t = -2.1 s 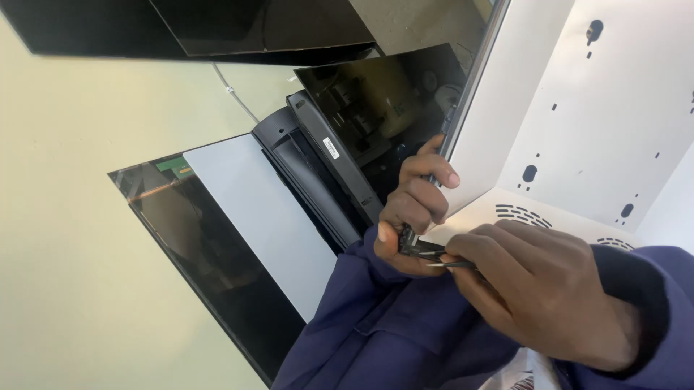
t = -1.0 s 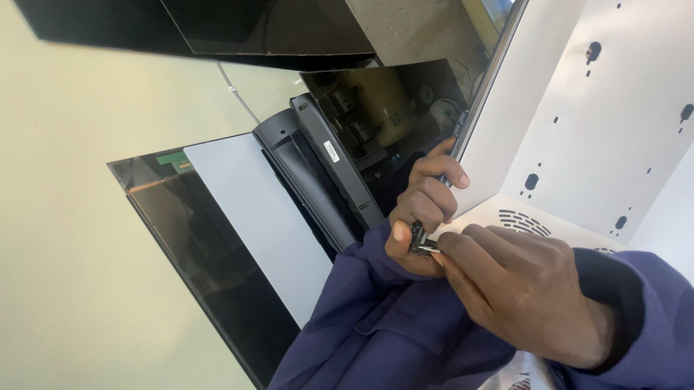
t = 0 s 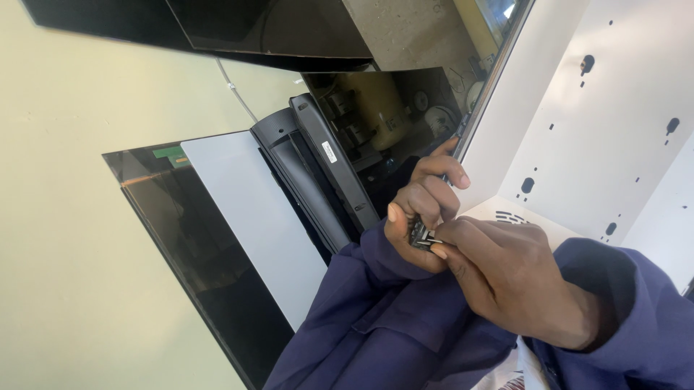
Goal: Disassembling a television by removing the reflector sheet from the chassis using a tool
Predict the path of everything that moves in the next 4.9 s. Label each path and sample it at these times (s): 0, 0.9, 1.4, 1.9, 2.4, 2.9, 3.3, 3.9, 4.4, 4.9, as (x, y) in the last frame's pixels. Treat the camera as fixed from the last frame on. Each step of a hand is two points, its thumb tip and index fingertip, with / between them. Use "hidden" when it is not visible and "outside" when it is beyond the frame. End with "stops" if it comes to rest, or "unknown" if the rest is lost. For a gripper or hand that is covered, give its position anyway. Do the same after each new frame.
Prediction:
white reflector sheet: (594, 125) (588, 119) (586, 118) (589, 119) (590, 119) (593, 119) (594, 115) (607, 133) (605, 133) (599, 136)
black plastic TV chassis: (588, 132) (583, 127) (582, 126) (585, 128) (585, 127) (588, 127) (588, 125) (602, 141) (600, 141) (594, 143)
black metal-tipped tweezers: (436, 242) (442, 253) (436, 245) (446, 238) (441, 243) (439, 241) (460, 248) (536, 306) (464, 269) (459, 261)
right hand: (446, 246)/(440, 242) (440, 238)/(447, 240) (438, 236)/(449, 242) (441, 241)/(441, 239) (442, 232)/(445, 241) (438, 237)/(444, 238) (442, 242)/(446, 235) (451, 295)/(456, 288) (467, 267)/(459, 254) (463, 253)/(456, 255)

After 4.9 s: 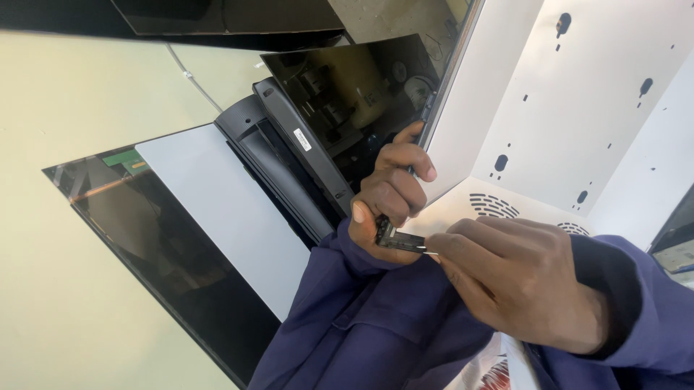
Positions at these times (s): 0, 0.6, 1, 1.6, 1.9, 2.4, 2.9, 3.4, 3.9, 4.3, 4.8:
white reflector sheet: (577, 108) (575, 109) (575, 106) (581, 103) (622, 66) (634, 7) (643, 4) outside outside outside outside
black plastic TV chassis: (573, 117) (570, 117) (571, 115) (576, 113) (617, 79) (625, 19) (628, 21) outside outside outside outside
black metal-tipped tweezers: (436, 255) (433, 257) (434, 255) (468, 251) (526, 239) hidden hidden hidden outside (691, 251) outside
left hand: (353, 204)/(404, 226) (353, 204)/(406, 225) (355, 200)/(407, 223) (352, 196)/(408, 216) (328, 180)/(371, 197) (315, 143)/(345, 150) (352, 110)/(380, 72) (469, 175)/(481, 101) (543, 160)/(543, 154) (582, 178)/(570, 178) (592, 180)/(573, 174)
right hand: (439, 246)/(433, 248) (447, 235)/(438, 248) (440, 243)/(431, 244) (443, 240)/(440, 236) (494, 234)/(491, 217) outside/(670, 158) outside outside outside outside outside

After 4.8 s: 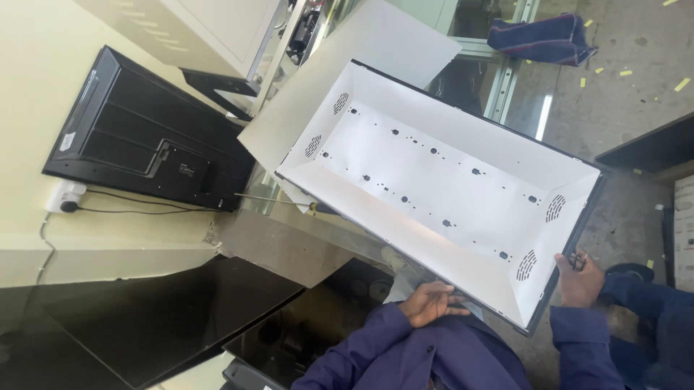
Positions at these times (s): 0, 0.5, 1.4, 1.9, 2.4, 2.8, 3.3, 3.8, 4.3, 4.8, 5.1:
white reflector sheet: (430, 182) (433, 176) (410, 226) (397, 245) (394, 247) (395, 246) (400, 243) (397, 242) (400, 245) (403, 242) (390, 243)
black plastic TV chassis: (434, 186) (437, 180) (415, 226) (402, 246) (396, 247) (397, 246) (395, 250) (397, 247) (397, 247) (404, 244) (390, 241)
black metal-tipped tweezers: (578, 261) (585, 250) (590, 226) (566, 220) (563, 225) (560, 226) (585, 234) (584, 239) (592, 246) (598, 246) (591, 254)
left hand: (453, 288)/(440, 293) (336, 174)/(344, 179) (280, 243)/(280, 243) (285, 280)/(278, 279) (280, 283)/(263, 271) (283, 288)/(270, 271) (285, 286)/(268, 270) (286, 287)/(271, 274) (288, 281)/(277, 273) (290, 283)/(277, 274) (283, 280)/(269, 273)
right hand: (559, 253)/(575, 247) (570, 242)/(586, 234) (574, 223)/(580, 211) (543, 220)/(556, 229) (548, 227)/(554, 222) (538, 227)/(551, 231) (555, 228)/(567, 233) (553, 231)/(567, 244) (563, 236)/(586, 259) (566, 235)/(590, 256) (564, 240)/(589, 263)

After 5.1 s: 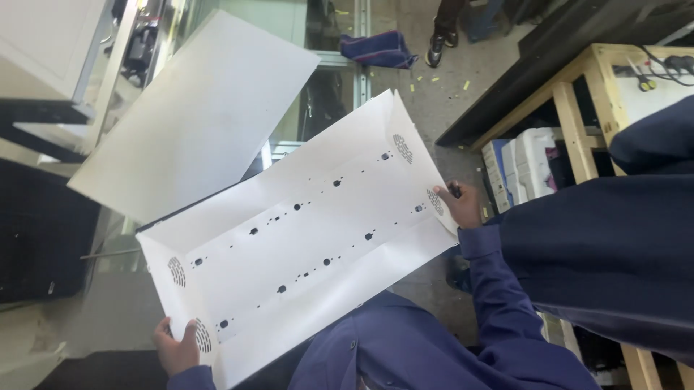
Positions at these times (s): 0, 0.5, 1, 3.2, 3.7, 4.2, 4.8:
white reflector sheet: (304, 235) (305, 238) (306, 237) (312, 231) (314, 230) (296, 241) (304, 252)
black plastic TV chassis: (300, 241) (305, 241) (306, 240) (279, 271) (284, 263) (274, 283) (274, 283)
black metal-tipped tweezers: (455, 191) (457, 191) (457, 192) hidden hidden hidden (440, 191)
left hand: (191, 322)/(168, 321) (191, 322)/(166, 324) (190, 322)/(164, 323) (182, 342)/(165, 337) (207, 338)/(198, 351) (170, 348)/(171, 357) (182, 358)/(178, 363)

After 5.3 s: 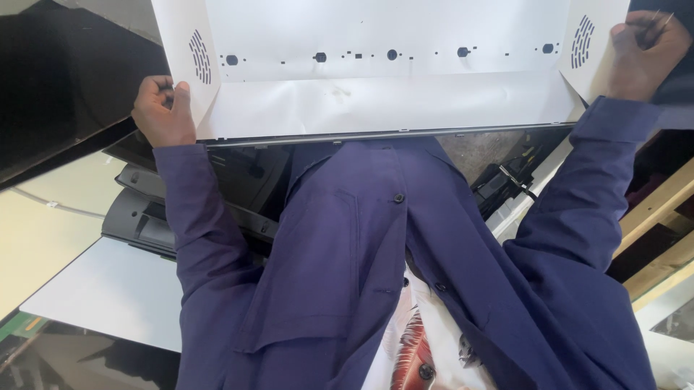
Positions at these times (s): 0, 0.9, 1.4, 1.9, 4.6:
white reflector sheet: (393, 32) (408, 1) (401, 16) (397, 12) outside
black metal-tipped tweezers: (651, 32) outside (660, 51) (649, 48) hidden
left hand: (181, 85)/(177, 88) (159, 86)/(152, 71) (177, 99)/(168, 82) (174, 103)/(173, 100) unknown
right hand: (618, 27)/(626, 20) (673, 35)/(678, 24) (632, 51)/(636, 41) (627, 46)/(629, 40) outside

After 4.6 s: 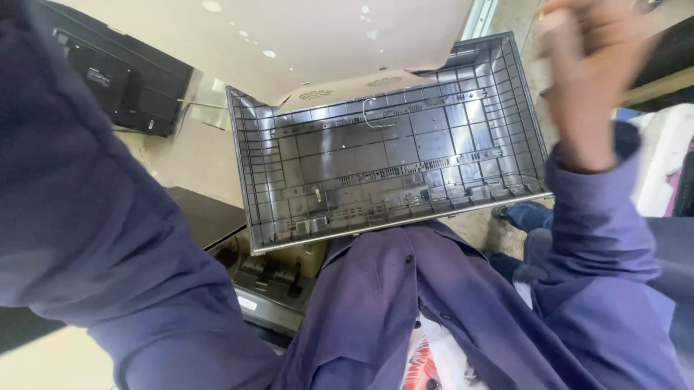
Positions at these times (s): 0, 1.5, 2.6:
white reflector sheet: (314, 38) hidden outside
black plastic TV chassis: (390, 146) hidden (172, 252)

